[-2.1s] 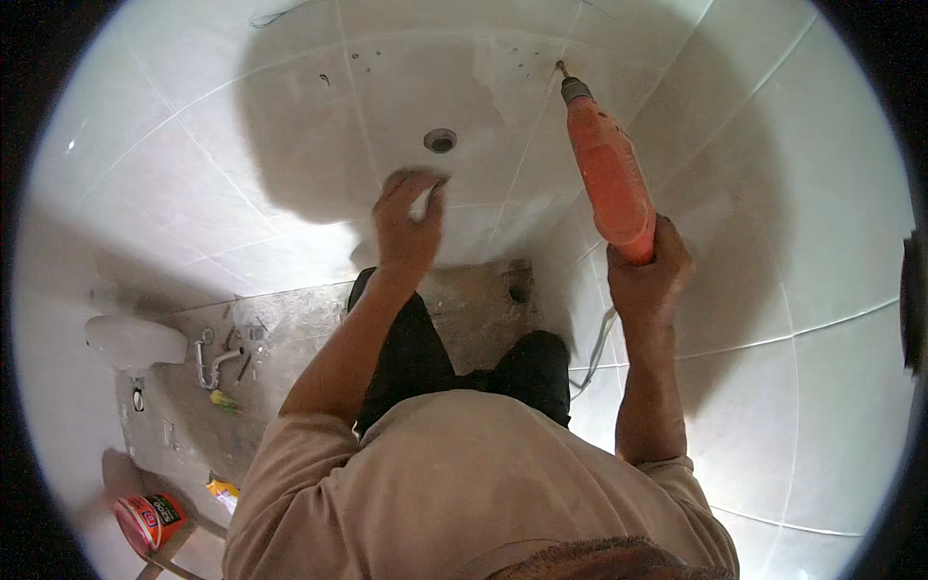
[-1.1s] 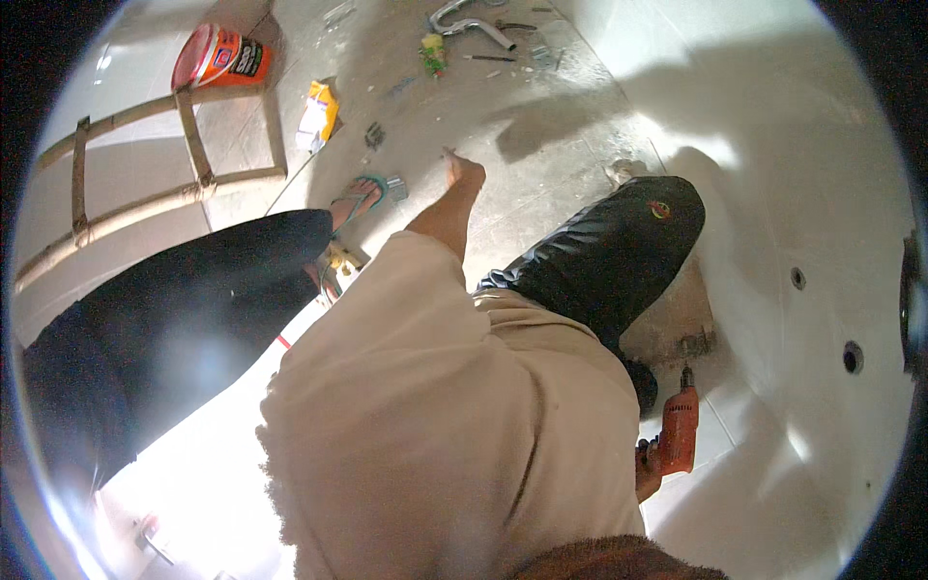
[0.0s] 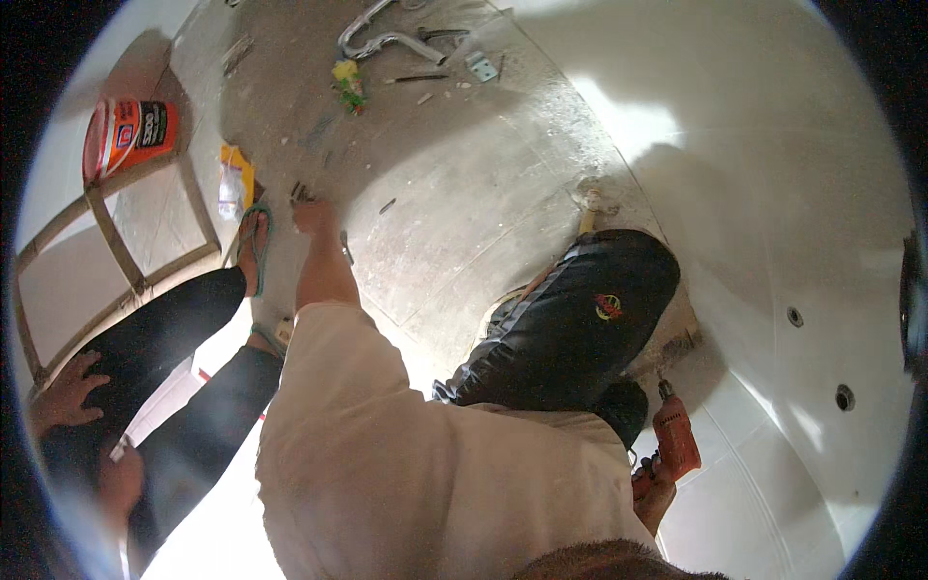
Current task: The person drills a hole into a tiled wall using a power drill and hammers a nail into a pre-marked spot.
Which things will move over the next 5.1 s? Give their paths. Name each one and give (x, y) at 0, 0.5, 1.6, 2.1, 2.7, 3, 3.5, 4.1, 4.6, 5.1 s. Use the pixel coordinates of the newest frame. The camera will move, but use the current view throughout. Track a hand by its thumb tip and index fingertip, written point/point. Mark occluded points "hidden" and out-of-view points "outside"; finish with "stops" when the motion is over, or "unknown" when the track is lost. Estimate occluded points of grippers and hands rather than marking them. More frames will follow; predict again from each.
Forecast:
orange power drill: (674, 435) (662, 467) (648, 346) (621, 324) (619, 348) stops
long metal nail: hidden hidden hidden hidden (625, 140) (704, 299) (821, 535) (843, 527) hidden hidden
small dark wall plugs: (300, 194) (494, 159) hidden hidden hidden hidden (666, 357) (682, 335) (690, 334) (745, 403)
left hand: (314, 195)/(303, 200) (502, 163)/(501, 152) (501, 59)/(493, 58) (489, 61)/(481, 59) (628, 138)/(617, 142) (718, 297)/(705, 290) (681, 356)/(688, 345) (698, 341)/(697, 330) (701, 334)/(703, 331) (757, 401)/(761, 385)
right hand: (653, 460)/(657, 455) (642, 481)/(637, 476) (647, 359)/(632, 347) (618, 351)/(600, 351) (669, 290)/(680, 269) (734, 343)/(745, 318) (801, 546)/(801, 544) (835, 536)/(835, 534) (849, 519)/(850, 516) (776, 524)/(776, 512)

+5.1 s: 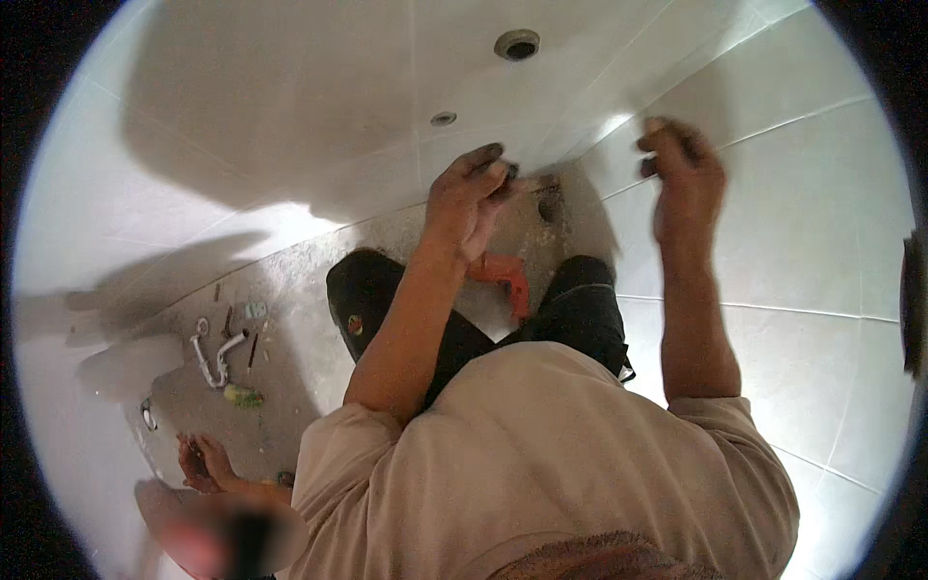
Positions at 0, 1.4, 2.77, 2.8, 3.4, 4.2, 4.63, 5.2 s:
orange power drill: (500, 270) (500, 270) (483, 259) (484, 261) (553, 234) (730, 144) (738, 130) (728, 119)
small dark wall plugs: (509, 173) (533, 165) (393, 254) (395, 255) hidden hidden hidden hidden
left hand: (496, 164)/(498, 151) (530, 165)/(523, 159) (392, 248)/(392, 235) (389, 249)/(391, 235) (485, 246)/(486, 260) (763, 107)/(743, 105) (764, 83)/(735, 81) (736, 53)/(725, 63)
right hand: (653, 125)/(646, 124) (564, 176)/(547, 173) (474, 270)/(480, 271) (476, 271)/(481, 270) (552, 271)/(570, 256) (713, 215)/(725, 195) (731, 190)/(750, 170) (719, 182)/(737, 156)

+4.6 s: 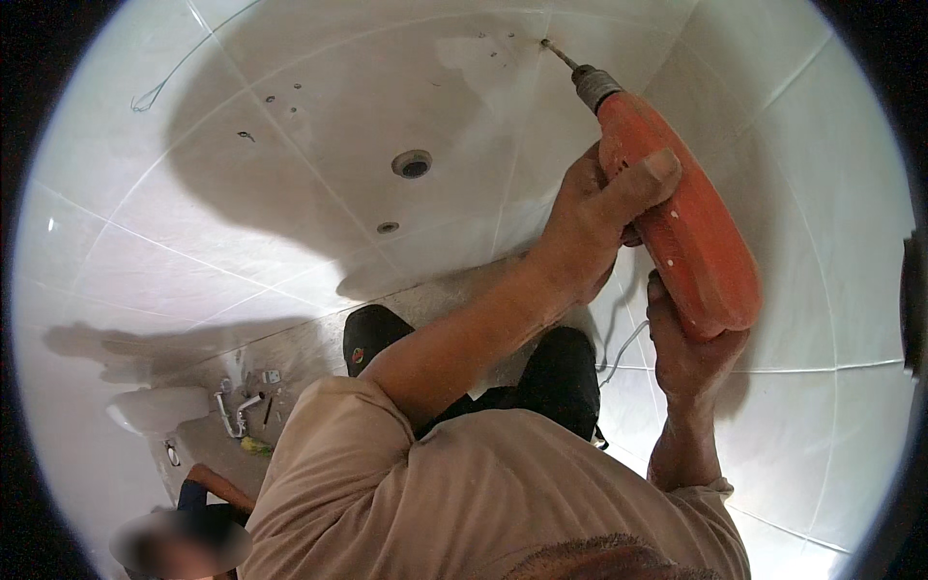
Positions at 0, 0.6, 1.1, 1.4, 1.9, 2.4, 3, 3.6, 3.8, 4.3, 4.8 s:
orange power drill: (674, 206) (661, 196) (675, 206) (677, 208) (686, 292) (668, 346) (625, 289) (574, 302) (611, 303) (620, 300) (620, 258)
left hand: (667, 156)/(659, 150) (624, 130)/(640, 133) (630, 131)/(643, 137) (625, 131)/(644, 139) (574, 227)/(553, 172) (536, 169)/(519, 164) (539, 217)/(551, 252) (522, 233)/(556, 232) (544, 195)/(581, 215) (574, 160)/(604, 197) (556, 115)/(591, 147)
right hand: (662, 280)/(690, 250) (647, 274)/(669, 239) (654, 279)/(671, 253) (648, 277)/(671, 245) (661, 326)/(681, 294) (627, 401)/(655, 376) (599, 371)/(626, 331) (553, 379)/(585, 347) (568, 379)/(604, 352) (575, 371)/(630, 340) (604, 329)/(639, 297)

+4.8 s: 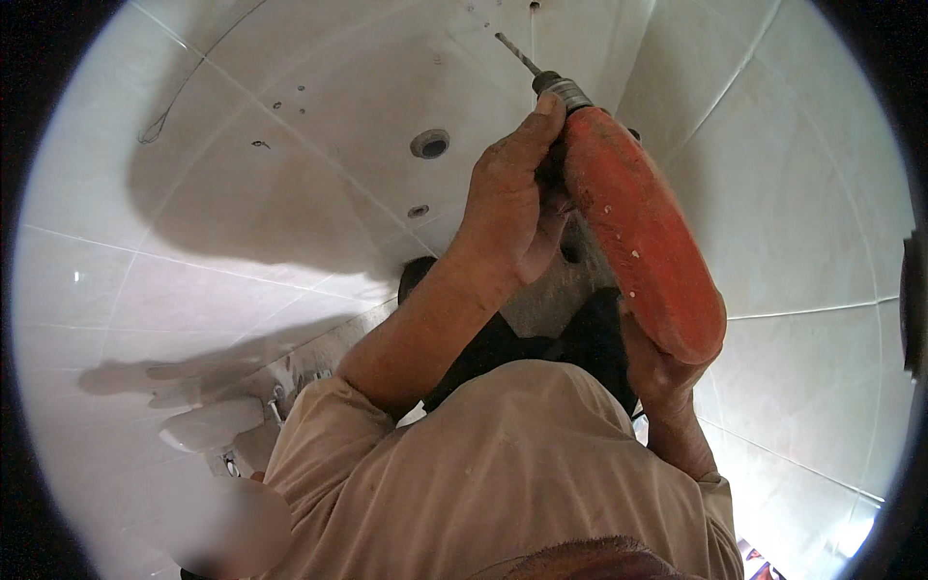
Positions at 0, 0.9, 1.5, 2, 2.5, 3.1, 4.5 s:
orange power drill: (638, 229) (621, 204) (650, 223) (659, 244) (648, 246) (678, 248) (689, 250)
left hand: (541, 97)/(586, 121) (515, 75)/(559, 97) (624, 141)/(634, 160) (615, 128)/(638, 167) (600, 142)/(628, 173) (619, 133)/(661, 158) (608, 164)/(660, 154)
right hand: (630, 305)/(661, 268) (618, 278)/(644, 242) (629, 301)/(652, 266) (641, 297)/(663, 264) (628, 279)/(649, 247) (644, 272)/(663, 239) (667, 296)/(685, 268)

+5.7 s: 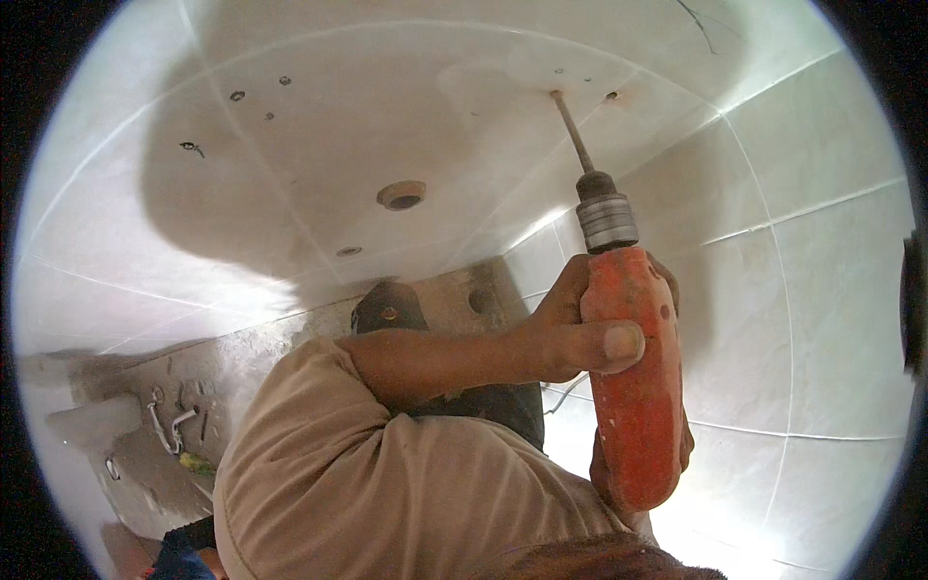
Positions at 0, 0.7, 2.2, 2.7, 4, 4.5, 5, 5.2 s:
orange power drill: (632, 362) (632, 360) (629, 362) (625, 350) (613, 320) (596, 283) (623, 318) (624, 315)
left hand: (623, 354)/(663, 280) (633, 336)/(663, 286) (636, 339)/(663, 296) (583, 343)/(654, 272) (577, 243)/(627, 235) (567, 236)/(597, 206) (590, 281)/(638, 233) (609, 285)/(651, 245)
right hand: (602, 382)/(627, 362) (603, 380)/(626, 362) (603, 371)/(625, 355) (603, 380)/(624, 365) (593, 352)/(610, 349) (572, 349)/(592, 325) (595, 362)/(622, 342) (604, 369)/(629, 354)

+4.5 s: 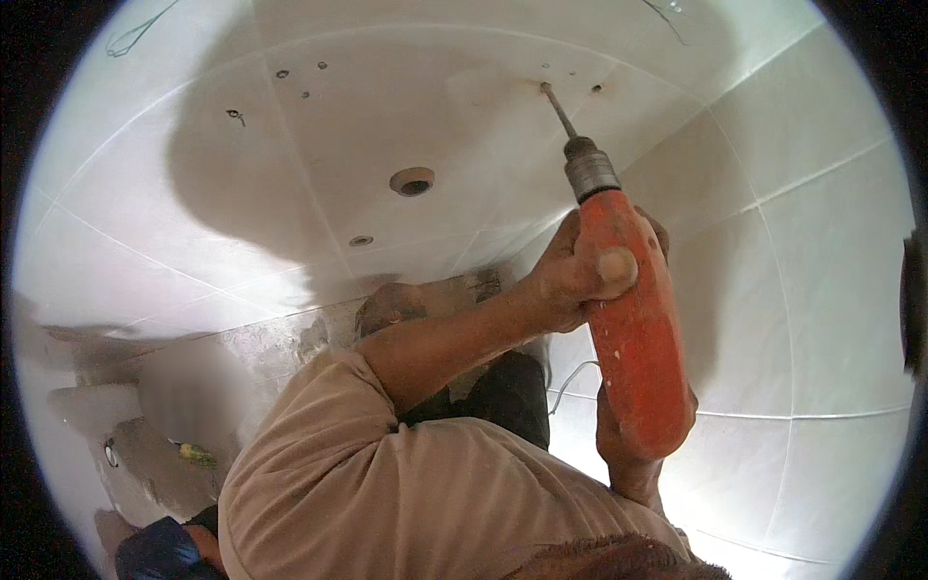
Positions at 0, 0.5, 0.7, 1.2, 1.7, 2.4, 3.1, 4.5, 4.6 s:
orange power drill: (632, 312) (654, 346) (655, 343) (648, 312) (649, 313) (636, 339) (660, 327) (650, 355) (655, 360)
left hand: (619, 271)/(644, 241) (637, 315)/(678, 268) (654, 320)/(688, 280) (646, 283)/(679, 246) (642, 269)/(682, 243) (629, 302)/(668, 248) (666, 298)/(676, 273) (652, 331)/(675, 296) (655, 334)/(679, 297)
right hand: (606, 374)/(626, 352) (625, 387)/(652, 369) (632, 394)/(657, 380) (629, 366)/(648, 364) (637, 366)/(654, 371) (627, 368)/(646, 359) (619, 403)/(636, 382) (621, 394)/(638, 372) (621, 395)/(637, 374)

